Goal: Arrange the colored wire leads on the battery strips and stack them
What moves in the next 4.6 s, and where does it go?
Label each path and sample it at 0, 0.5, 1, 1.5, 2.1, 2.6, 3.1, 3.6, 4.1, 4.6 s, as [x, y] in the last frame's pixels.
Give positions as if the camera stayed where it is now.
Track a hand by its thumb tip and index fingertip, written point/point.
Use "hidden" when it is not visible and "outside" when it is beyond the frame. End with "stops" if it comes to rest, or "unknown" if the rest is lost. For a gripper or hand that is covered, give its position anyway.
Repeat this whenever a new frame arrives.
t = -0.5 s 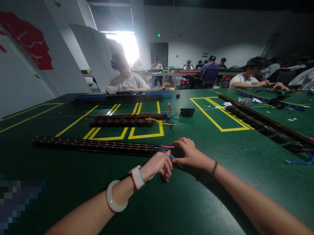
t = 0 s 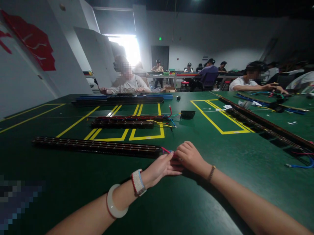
left hand: [174, 152]/[179, 158] [173, 153]/[174, 157] [173, 152]/[177, 159] [173, 153]/[176, 160] [175, 154]/[179, 164] [191, 177]/[185, 190] [175, 154]/[183, 166] [173, 154]/[174, 158] [172, 154]/[178, 160] [172, 154]/[177, 162]
right hand: [176, 156]/[176, 157] [176, 164]/[176, 162] [177, 153]/[185, 158] [175, 148]/[183, 151] [176, 150]/[182, 150] [171, 158]/[172, 148] [175, 153]/[175, 154] [175, 164]/[173, 162] [175, 157]/[183, 159] [171, 141]/[168, 142]

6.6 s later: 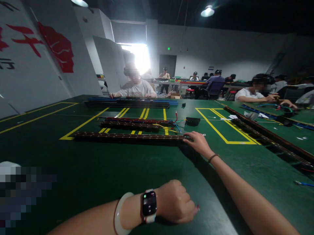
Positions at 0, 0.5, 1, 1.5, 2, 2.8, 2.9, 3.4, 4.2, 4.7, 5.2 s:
long dark battery strip with red and blue leads: [132, 139] [139, 134] stops
dark battery strip with yellow, blue and green leads: [264, 137] [264, 137] [261, 136] [261, 137] [250, 130] [137, 148] [130, 149] [127, 145] stops
left hand: [196, 211]/[185, 211] [196, 208]/[186, 209] [195, 208]/[185, 209] [196, 207]/[183, 205] [197, 210]/[184, 208] [197, 216]/[185, 212] [197, 217]/[185, 212] [187, 179]/[180, 190] [176, 155]/[177, 161] [173, 153]/[177, 158] [173, 153]/[175, 162]
right hand: [183, 140]/[184, 136] [192, 134]/[195, 128] [271, 148]/[278, 149] [274, 151]/[286, 160] [280, 146]/[285, 147] [169, 156]/[170, 147] [160, 157]/[161, 148] [167, 159]/[169, 145] [177, 155]/[176, 157] [174, 162]/[169, 159] [178, 157]/[179, 158]

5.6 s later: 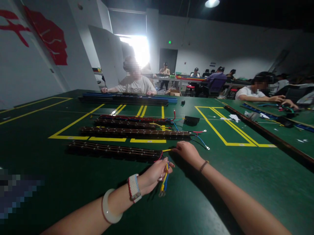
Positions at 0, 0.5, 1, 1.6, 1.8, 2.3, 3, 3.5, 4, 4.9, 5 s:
left hand: [170, 157]/[173, 167] [168, 158]/[171, 164] [169, 162]/[173, 167] [174, 165]/[176, 168] [173, 163]/[174, 169] [170, 165]/[164, 177] [180, 177]/[172, 182] [181, 179]/[172, 186] [163, 159]/[154, 147] [173, 167]/[173, 169] [173, 166]/[174, 166]
right hand: [174, 151]/[178, 152] [174, 164]/[169, 162] [172, 157]/[166, 155] [156, 149]/[153, 143] [172, 150]/[169, 146] [174, 155]/[171, 153] [175, 152]/[172, 148] [167, 168]/[172, 153] [172, 162]/[173, 158] [171, 166]/[173, 162] [173, 164]/[174, 161]

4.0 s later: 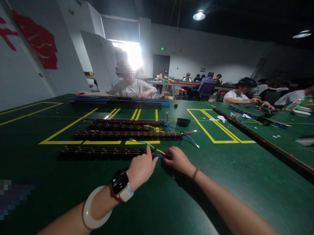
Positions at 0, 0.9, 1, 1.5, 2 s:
left hand: [157, 157]/[149, 147] [166, 164]/[166, 166] [166, 163]/[167, 163] [165, 162]/[167, 162] [164, 157]/[170, 157]
right hand: [165, 160]/[167, 156] [164, 164]/[167, 160] [166, 162]/[167, 160] [165, 162]/[167, 164] [167, 158]/[166, 161]

